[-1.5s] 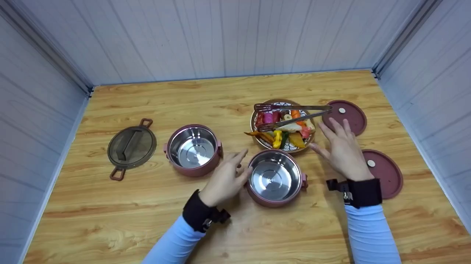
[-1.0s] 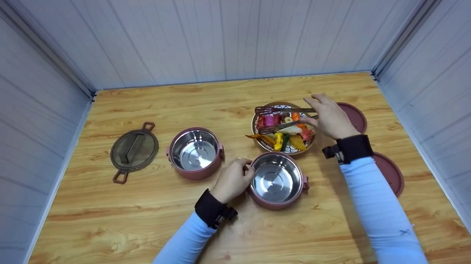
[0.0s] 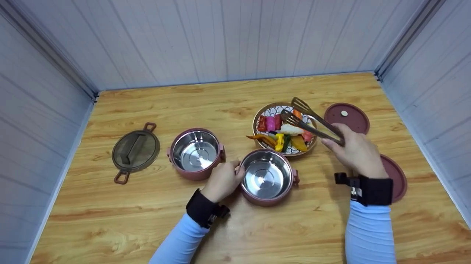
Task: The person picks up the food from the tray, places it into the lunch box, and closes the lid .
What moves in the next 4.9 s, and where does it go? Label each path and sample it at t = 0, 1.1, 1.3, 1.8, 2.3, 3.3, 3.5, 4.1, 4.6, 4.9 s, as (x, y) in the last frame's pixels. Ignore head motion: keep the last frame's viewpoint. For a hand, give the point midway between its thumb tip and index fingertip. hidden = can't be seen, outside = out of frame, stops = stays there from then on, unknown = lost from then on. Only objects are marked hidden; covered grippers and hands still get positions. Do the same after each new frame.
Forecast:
metal tongs: (315, 125) (317, 134) (317, 135) (317, 131) (311, 141) (286, 162) (286, 161) (289, 156) (312, 124) (320, 119)
white shrimp sushi with red tail: (294, 131) (292, 130) (292, 130) (291, 124) (274, 138) (261, 169) (261, 168) (261, 172) stops
right hand: (325, 131) (328, 139) (328, 138) (329, 135) (322, 145) (295, 161) (295, 159) (299, 155) (319, 132) (328, 128)

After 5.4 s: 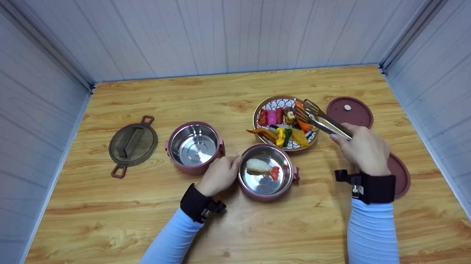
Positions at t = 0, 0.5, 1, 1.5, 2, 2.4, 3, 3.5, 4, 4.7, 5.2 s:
metal tongs: (324, 122) (320, 123) (319, 126) (319, 126) (321, 125) (323, 124) (317, 127) (307, 156) (300, 166) (298, 169) (298, 165)
orange sausage: (302, 119) (302, 119) (299, 115) (297, 116) (298, 114) (299, 111) (285, 112) (273, 147) (272, 157) (272, 160) (273, 165)
right hand: (331, 129) (330, 130) (329, 134) (328, 133) (333, 133) (335, 130) (330, 133) (323, 160) (314, 170) stops

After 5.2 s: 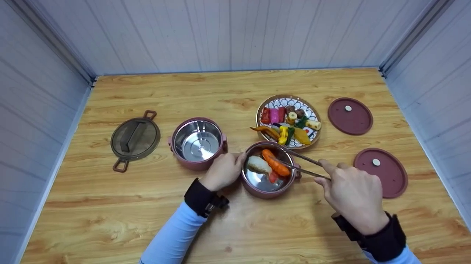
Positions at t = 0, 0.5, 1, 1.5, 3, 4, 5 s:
metal tongs: (302, 163) (307, 152) (316, 131) (291, 136) (288, 129) (298, 133) (295, 169)
golden chicken wing: (267, 131) (267, 131) (267, 131) (267, 131) (274, 132) (279, 131) (269, 181)
right hand: (316, 169) (319, 158) (327, 137) (301, 139) (300, 133) (309, 138) (307, 166)

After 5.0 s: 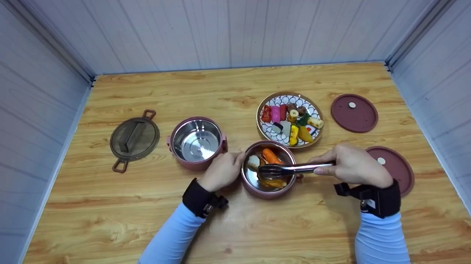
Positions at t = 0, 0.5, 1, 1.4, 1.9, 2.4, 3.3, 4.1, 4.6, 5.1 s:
metal tongs: (296, 169) (289, 168) (290, 170) (304, 149) (330, 124) (322, 120) (322, 121) (321, 139) (313, 168) (296, 171)
toasted fish cake roll: (293, 115) (293, 115) (293, 115) (293, 115) (293, 115) (293, 115) (293, 115) (281, 134) (281, 175) (279, 177)
right hand: (308, 166) (301, 168) (304, 169) (313, 150) (340, 130) (331, 126) (332, 126) (333, 146) (329, 166) (317, 172)

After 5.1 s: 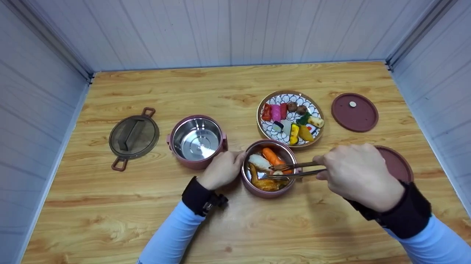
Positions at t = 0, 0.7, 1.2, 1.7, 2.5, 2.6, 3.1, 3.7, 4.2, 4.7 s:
metal tongs: (297, 170) (302, 167) (299, 169) (300, 169) (319, 127) (318, 124) (302, 130) (305, 129) (304, 129) (307, 152)
dark purple and pale green food piece: (277, 126) (277, 126) (277, 126) (277, 126) (277, 126) (277, 126) (277, 126) (279, 126) (276, 125) (269, 153)
right hand: (318, 172) (323, 170) (320, 170) (323, 172) (331, 133) (328, 132) (313, 134) (314, 135) (316, 135) (318, 153)

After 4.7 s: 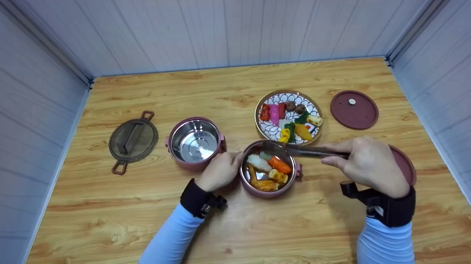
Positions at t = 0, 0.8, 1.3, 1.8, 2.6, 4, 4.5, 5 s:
metal tongs: (305, 151) (294, 166) (295, 169) (293, 169) (324, 124) (318, 134) (317, 129) (327, 125)
dark purple and pale green food piece: (266, 153) (263, 174) stops
green vegetable piece: (290, 131) (290, 131) (290, 131) (290, 131) (290, 131) (290, 131) (291, 122) (300, 116)
right hand: (316, 152) (307, 165) (309, 168) (305, 169) (337, 130) (326, 138) (330, 134) (340, 130)

